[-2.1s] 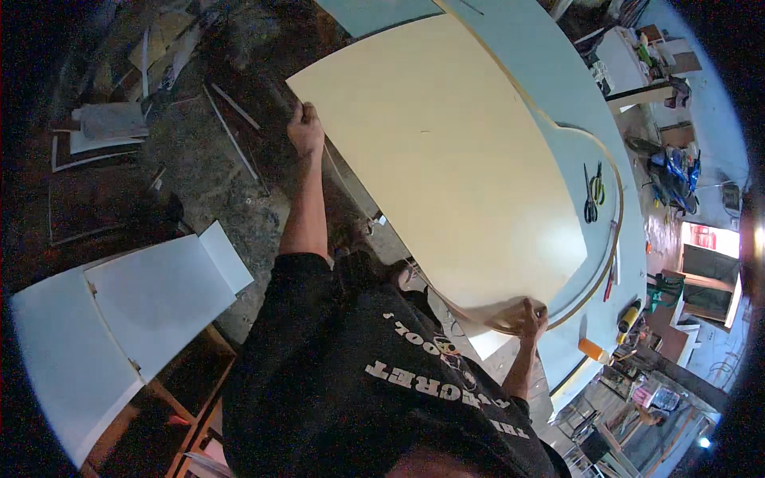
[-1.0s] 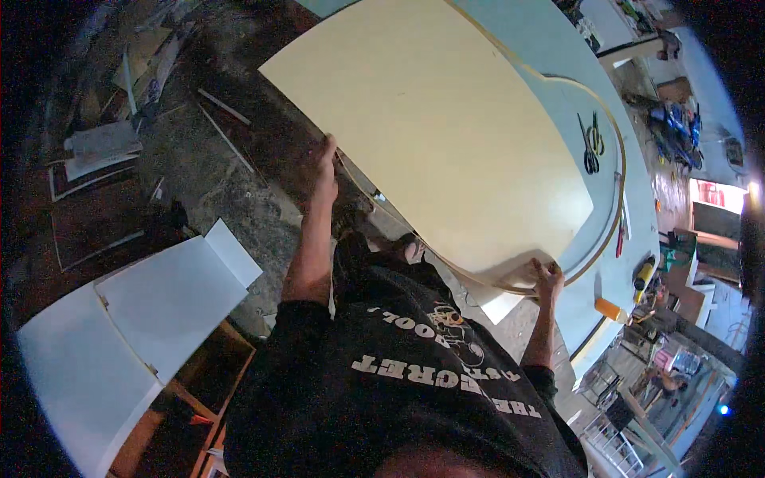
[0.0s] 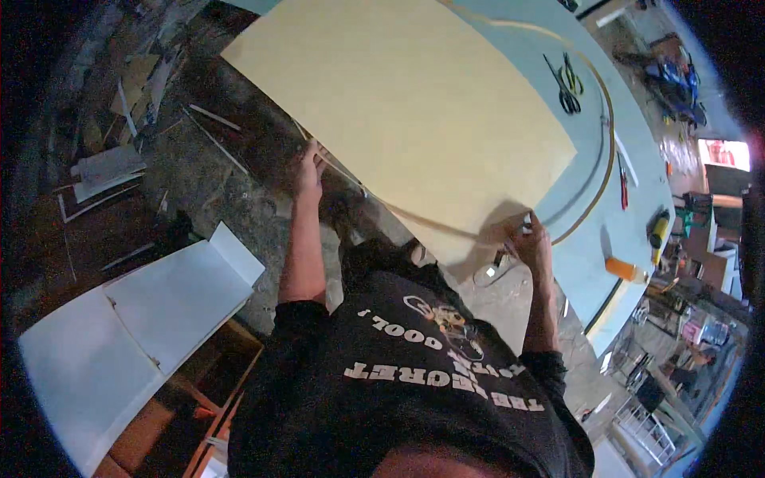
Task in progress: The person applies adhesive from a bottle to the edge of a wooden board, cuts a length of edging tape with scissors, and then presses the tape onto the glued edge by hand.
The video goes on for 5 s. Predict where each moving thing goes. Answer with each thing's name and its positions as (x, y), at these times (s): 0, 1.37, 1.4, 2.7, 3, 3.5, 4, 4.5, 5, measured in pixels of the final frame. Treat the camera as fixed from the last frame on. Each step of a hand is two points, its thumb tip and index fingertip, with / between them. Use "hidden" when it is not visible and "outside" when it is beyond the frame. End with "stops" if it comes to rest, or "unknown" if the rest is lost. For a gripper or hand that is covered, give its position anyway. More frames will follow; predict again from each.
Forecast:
long tan edging tape strip: (612, 149) (583, 192) (584, 191) (585, 220) (585, 219) (586, 213) (591, 196) stops
left hand: (310, 139)/(314, 137) (328, 152)/(336, 152) (329, 153)/(336, 152) (339, 156)/(339, 152) (338, 155)/(339, 152) (347, 159)/(344, 156) (362, 171)/(361, 169) (382, 192)/(382, 189) (414, 222)/(412, 220)
right hand: (510, 223)/(518, 220) (454, 303)/(455, 296) (455, 302)/(456, 296) (473, 294)/(480, 289) (470, 292)/(484, 271) (471, 293)/(481, 269) stops

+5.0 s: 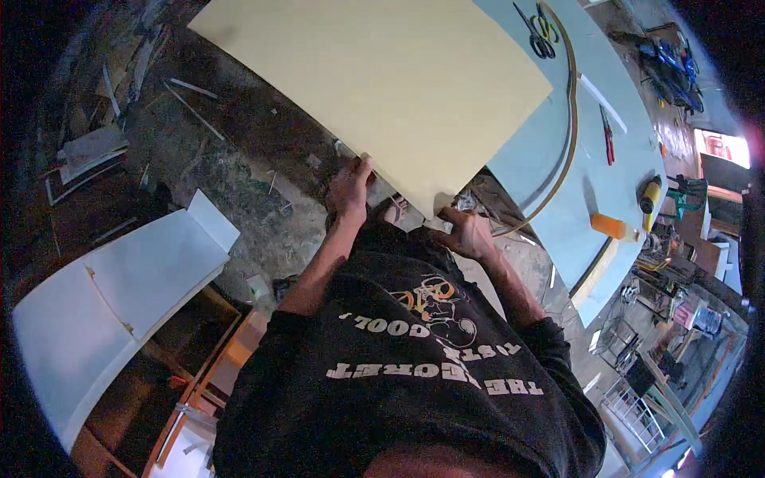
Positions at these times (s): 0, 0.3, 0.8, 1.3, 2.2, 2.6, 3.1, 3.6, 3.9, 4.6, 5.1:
long tan edging tape strip: (574, 129) (575, 129) (572, 128) (570, 133) (580, 105) (581, 77) (578, 51) (561, 55) (552, 60) (524, 41) (523, 36)
left hand: (368, 158)/(368, 159) (381, 170)/(379, 172) (391, 187)/(388, 189) (410, 205)/(405, 204) (429, 212)/(425, 209) (410, 204)/(414, 198) (282, 86)/(297, 85) (295, 84)/(303, 92) (295, 93)/(298, 95) (262, 74)/(274, 74) (264, 78)/(279, 77)
right hand: (436, 233)/(440, 212) (435, 239)/(439, 215) (427, 238)/(430, 220) (430, 239)/(428, 216) (432, 231)/(433, 206) (459, 213)/(458, 201) (450, 154)/(450, 136) (430, 141)/(438, 121) (337, 125)/(350, 88) (287, 86)/(298, 56) (289, 83)/(308, 59)

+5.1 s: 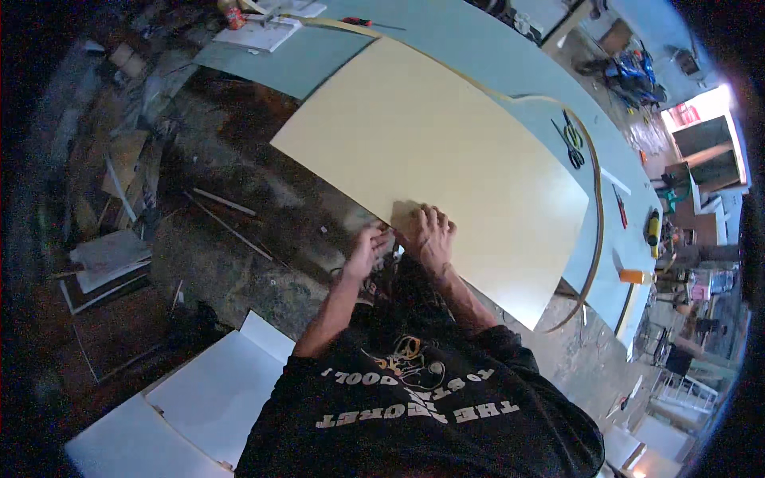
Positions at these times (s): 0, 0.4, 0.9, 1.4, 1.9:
long tan edging tape strip: (599, 201) (596, 176) (542, 99) (518, 79) (514, 94)
left hand: (376, 227)/(385, 223) (350, 211)/(354, 210) (278, 153)/(279, 145) (269, 162)/(285, 150) (280, 156)/(291, 151)
right hand: (404, 233)/(421, 210) (410, 239)/(426, 210) (361, 202)/(366, 168) (285, 157)/(296, 125) (292, 154)/(303, 121)

